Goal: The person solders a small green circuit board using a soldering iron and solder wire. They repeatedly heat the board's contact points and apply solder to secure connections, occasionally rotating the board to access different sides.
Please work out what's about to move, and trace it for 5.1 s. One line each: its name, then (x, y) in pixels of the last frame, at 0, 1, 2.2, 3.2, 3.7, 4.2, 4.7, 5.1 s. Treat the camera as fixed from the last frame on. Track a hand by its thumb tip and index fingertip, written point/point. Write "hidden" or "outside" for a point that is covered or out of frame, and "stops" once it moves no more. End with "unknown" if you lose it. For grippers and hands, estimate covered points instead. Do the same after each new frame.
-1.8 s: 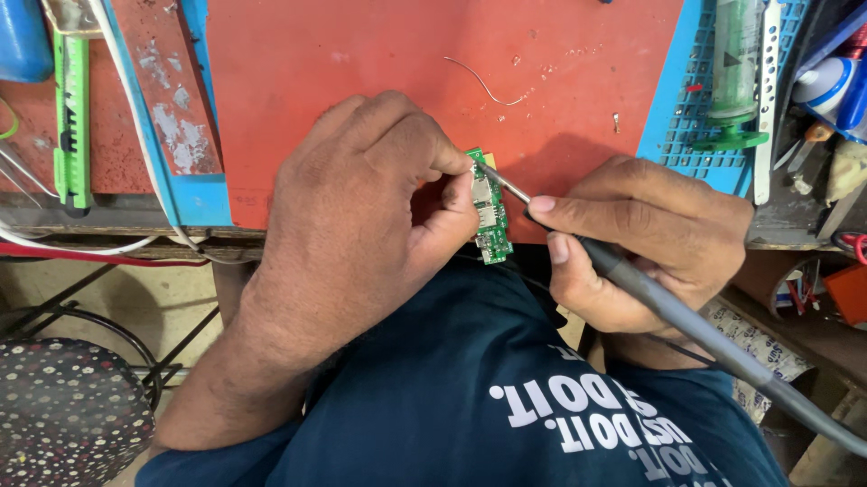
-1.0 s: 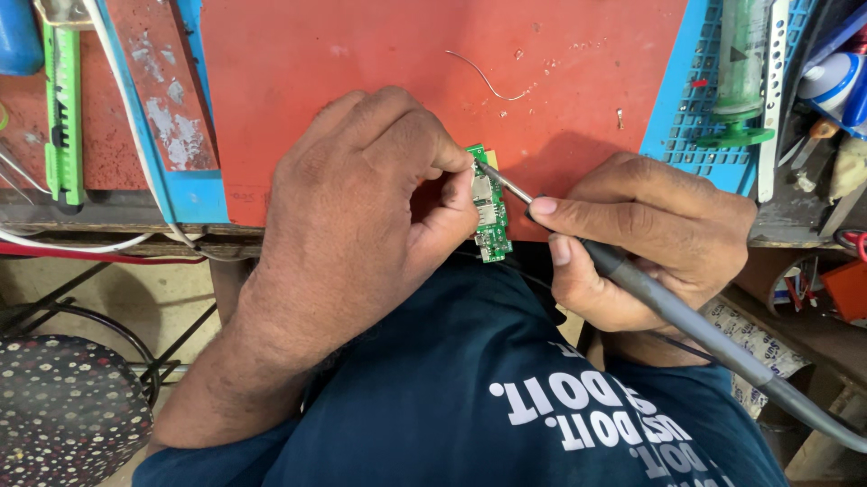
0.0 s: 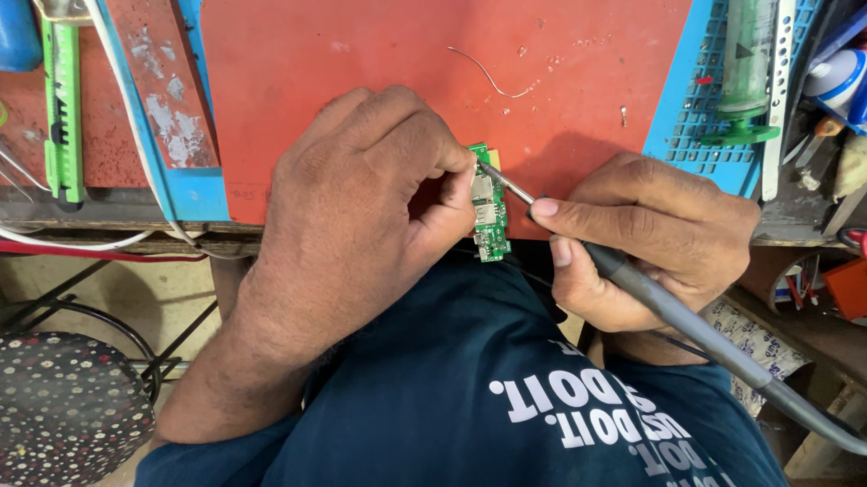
grey soldering iron: (664, 303) (664, 303) (663, 299) (662, 302) (663, 302) (664, 302) (668, 299) (665, 273)
right hand: (552, 226)/(553, 198) (552, 229)/(553, 202) (552, 224)/(554, 196) (552, 228)/(557, 202) (553, 231)/(556, 204) (555, 230)/(558, 203) (560, 229)/(564, 202) (599, 216)/(605, 180)

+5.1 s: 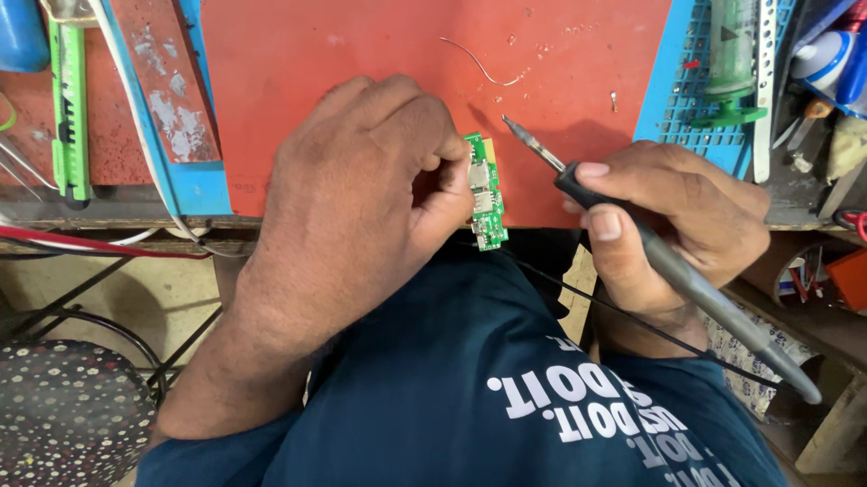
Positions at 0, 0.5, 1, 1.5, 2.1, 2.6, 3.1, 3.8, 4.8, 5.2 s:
small green circuit board: (485, 192) (475, 189) (484, 172) (492, 140) (498, 134) (509, 169) (508, 189) (505, 237) (522, 232) (527, 233)
grey soldering iron: (661, 257) (638, 252) (539, 244) (572, 193) (586, 192) (625, 205) (620, 243) (585, 295) (623, 271) (618, 270)
left hand: (453, 157)/(429, 162) (447, 164)/(431, 154) (415, 171)/(412, 137) (439, 169)/(439, 115) (444, 165)/(448, 125) (456, 200)/(453, 147) (464, 208)/(470, 177) (473, 218)/(480, 175) (490, 228)/(481, 150) (494, 230)/(463, 117)
right hand: (594, 203)/(599, 168) (556, 246)/(570, 171) (462, 213)/(534, 182) (520, 141)/(551, 124) (539, 128)/(566, 122) (564, 155)/(634, 145) (569, 196)/(638, 217) (531, 292)/(587, 253) (570, 239)/(651, 223) (569, 241)/(651, 226)

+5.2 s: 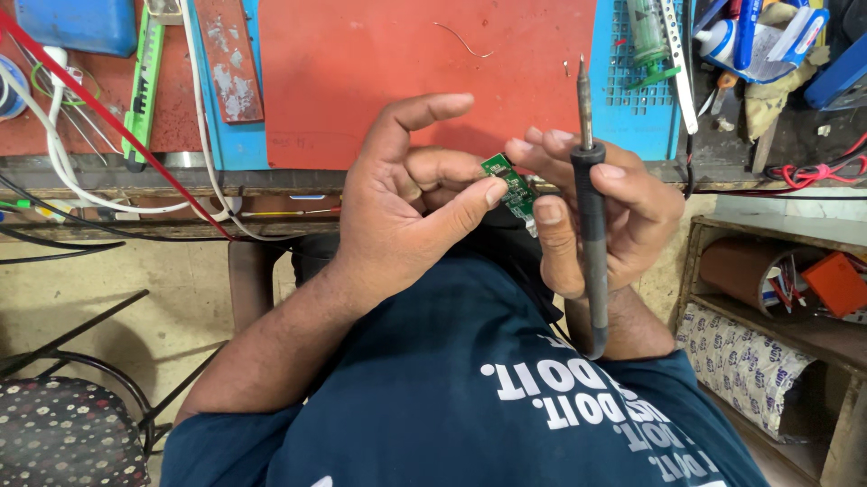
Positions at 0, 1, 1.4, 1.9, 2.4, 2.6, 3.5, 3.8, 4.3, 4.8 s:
small green circuit board: (516, 191) (517, 179) (511, 176) (508, 238) (503, 238) (503, 234) (516, 242) (528, 233) (545, 196) (542, 196)
grey soldering iron: (591, 214) (601, 206) (581, 232) (592, 263) (582, 261) (578, 257) (595, 272) (608, 265) (633, 230) (620, 228)
left hand: (489, 190)/(461, 102) (488, 178)/(452, 91) (477, 177)/(465, 125) (467, 255)/(463, 205) (458, 255)/(461, 206) (457, 246)/(458, 192) (474, 242)/(461, 209) (487, 260)/(478, 211) (482, 208)/(510, 172) (491, 216)/(511, 191)
right hand: (550, 199)/(610, 168) (562, 189)/(617, 156) (511, 223)/(588, 196) (523, 260)/(585, 228) (512, 262)/(570, 232) (512, 252)/(567, 230) (523, 253)/(592, 240) (543, 241)/(611, 228) (569, 207)/(629, 214) (574, 207)/(611, 212)

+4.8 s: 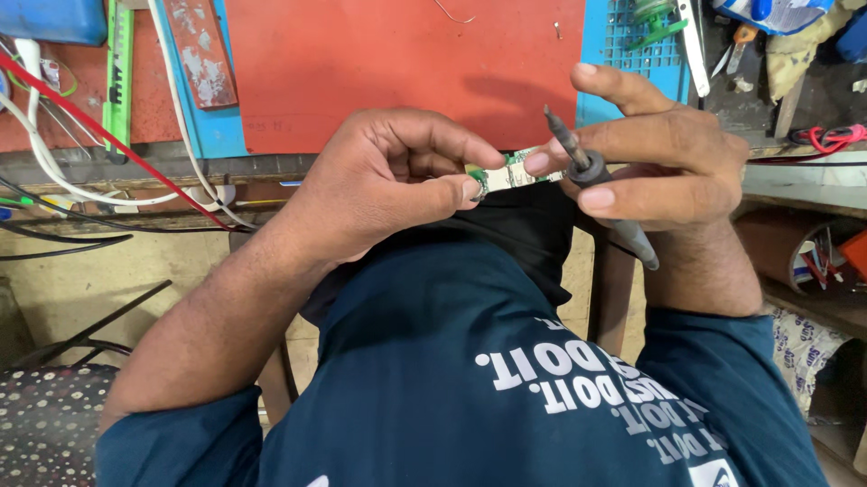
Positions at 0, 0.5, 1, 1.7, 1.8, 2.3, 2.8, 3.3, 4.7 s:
small green circuit board: (522, 168) (478, 13) (481, 18) (485, 25) (485, 26) (480, 20) (471, 3) (388, 36) (491, 140)
grey soldering iron: (606, 199) (657, 184) (580, 181) (566, 184) (563, 184) (571, 191) (604, 175) (591, 145) (605, 171)
left hand: (470, 192)/(490, 164) (427, 69)/(439, 39) (430, 61)/(443, 41) (432, 66)/(448, 40) (436, 65)/(450, 47) (431, 62)/(444, 28) (411, 60)/(420, 20) (436, 85)/outside (492, 152)/(486, 122)
right hand: (557, 178)/(593, 181) (633, 178)/(665, 119) (515, 140)/(528, 105) (502, 146)/(509, 121) (499, 147)/(503, 121) (508, 159)/(512, 134) (553, 153)/(580, 111) (520, 148)/(569, 93) (520, 157)/(582, 116)

